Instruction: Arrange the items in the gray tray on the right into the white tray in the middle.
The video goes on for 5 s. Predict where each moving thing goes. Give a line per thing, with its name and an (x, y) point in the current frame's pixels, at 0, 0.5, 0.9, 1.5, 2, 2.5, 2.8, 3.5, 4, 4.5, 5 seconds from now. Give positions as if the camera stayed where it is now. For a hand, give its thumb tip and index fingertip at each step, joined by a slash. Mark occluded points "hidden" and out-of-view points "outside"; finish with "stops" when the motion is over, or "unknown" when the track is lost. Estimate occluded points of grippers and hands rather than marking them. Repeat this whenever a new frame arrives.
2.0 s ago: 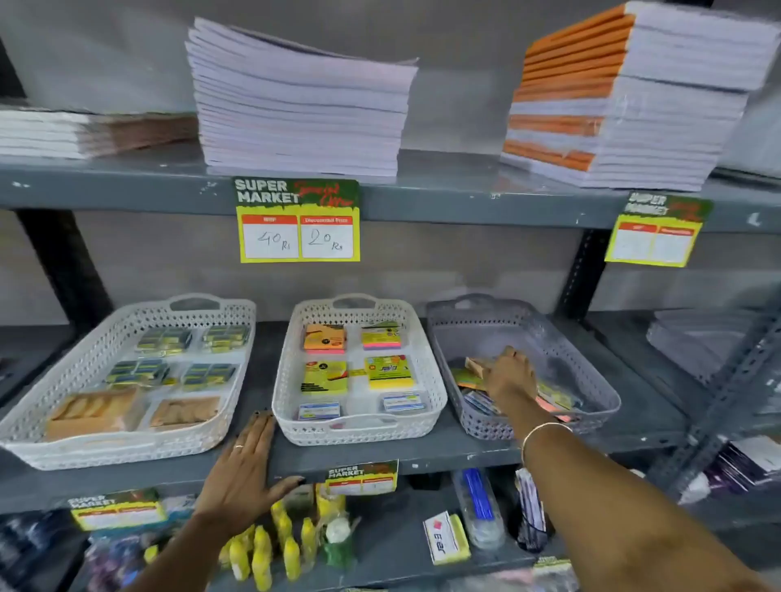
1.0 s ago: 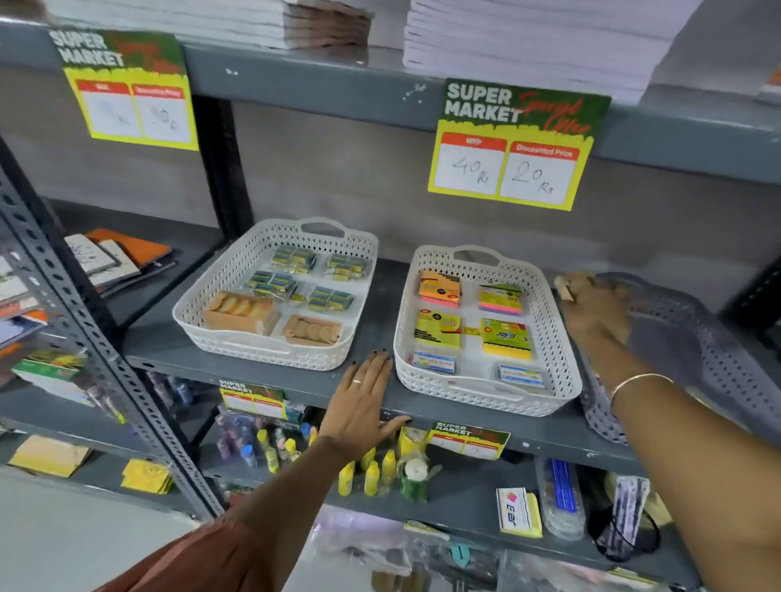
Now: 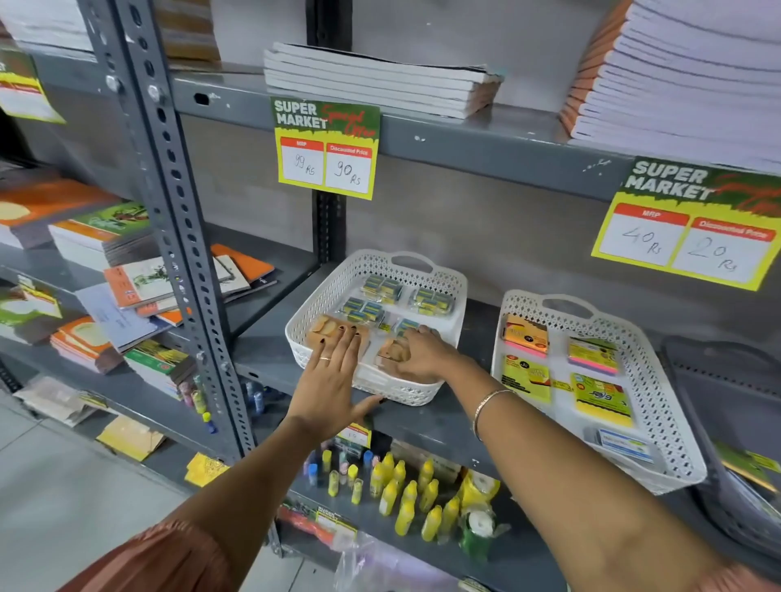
clear box with blue label: (755, 497) (755, 497) (755, 497) (749, 498) (624, 395) (621, 435) stops
green sticky note pack: (747, 465) (747, 465) (747, 465) (747, 465) (747, 465) (747, 465) (732, 474) (728, 476) (687, 337) (591, 386) (604, 394)
left hand: (384, 388)/(349, 339) (497, 397)/(463, 335) (501, 456)/(459, 403) (499, 457)/(454, 408) (503, 458)/(460, 403) (499, 462)/(463, 401) (503, 462)/(463, 398) (501, 459)/(460, 405) (502, 457)/(459, 406) (499, 456)/(458, 408) (498, 455)/(454, 411)
right hand: (383, 364)/(404, 335) (536, 325)/(541, 311) (721, 447)/(736, 443) (746, 491)/(749, 481) (650, 415)/(645, 398) (610, 417)/(618, 394) (743, 453)/(747, 436) (718, 454)/(713, 429) (663, 364)/(688, 331) (593, 412)/(591, 374) (653, 368)/(653, 354)

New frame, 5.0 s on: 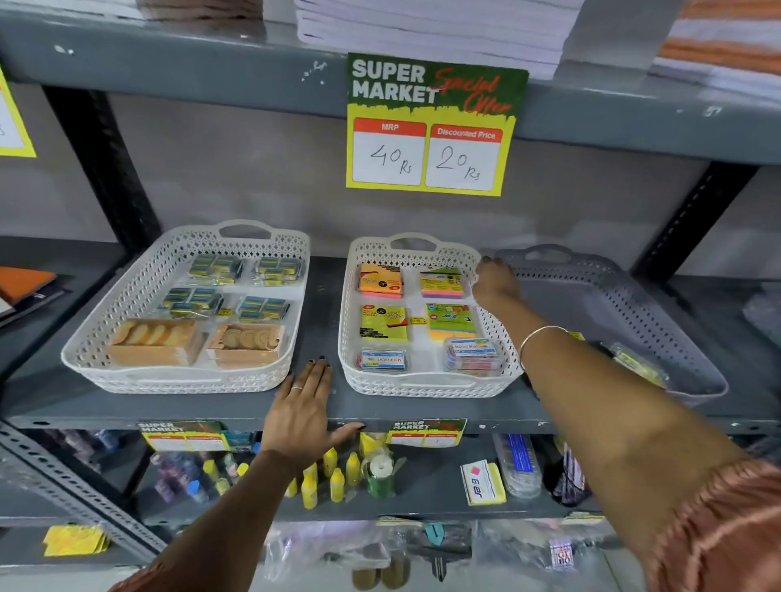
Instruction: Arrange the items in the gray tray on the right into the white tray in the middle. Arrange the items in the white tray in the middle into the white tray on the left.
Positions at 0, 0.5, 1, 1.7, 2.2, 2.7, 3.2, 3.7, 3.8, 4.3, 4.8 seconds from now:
clear box with blue label: hidden (563, 365) (558, 360) (371, 343) (381, 349) stops
clear pack of green-yellow clips: (638, 364) (638, 364) (638, 364) (638, 364) (638, 364) (629, 360) (621, 357) (576, 301) (532, 264) (298, 239) (254, 303)
left hand: (361, 409)/(318, 379) (361, 410)/(317, 380) (361, 410)/(318, 375) (359, 406)/(316, 382) (360, 410)/(318, 363) (517, 393)/(470, 355) (517, 397)/(472, 362) (519, 400)/(477, 359) (512, 402)/(475, 349) (235, 364)/(193, 323) (208, 377)/(182, 335)
right hand: (484, 284)/(484, 271) (588, 364)/(588, 355) (574, 363)/(580, 342) (365, 360)/(365, 335) (380, 347)/(383, 312) (597, 335)/(605, 325) (605, 359)/(620, 349) (559, 307)/(580, 296) (522, 278)/(544, 264) (284, 268)/(303, 231) (251, 321)/(260, 294)

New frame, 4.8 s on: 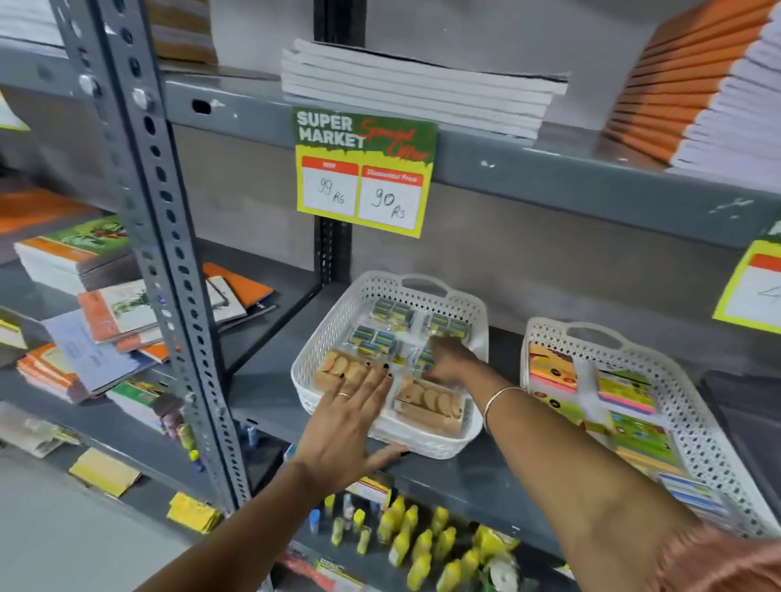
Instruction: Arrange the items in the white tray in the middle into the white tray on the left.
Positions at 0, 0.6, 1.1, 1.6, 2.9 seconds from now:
pink-orange sticky note pack: outside outside outside outside (550, 407)
left hand: (409, 434)/(381, 380) (408, 432)/(379, 375) (545, 550)/(498, 462) (551, 533)/(491, 463) (547, 531)/(491, 474)
right hand: (421, 376)/(431, 350) (496, 340)/(503, 312) outside outside (544, 433)/(537, 378)

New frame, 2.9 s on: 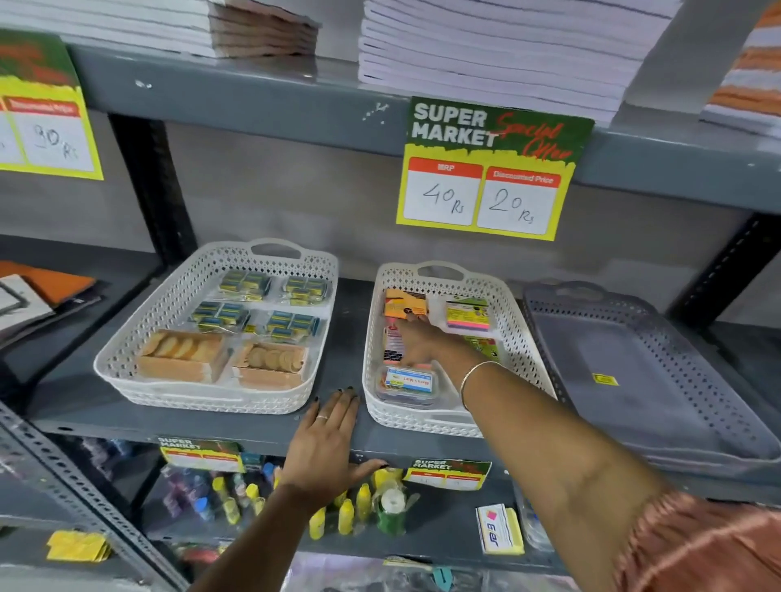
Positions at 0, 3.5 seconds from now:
left hand: (386, 449)/(348, 415) (216, 342)/(216, 307)
right hand: (397, 366)/(391, 318) (261, 323)/(278, 299)

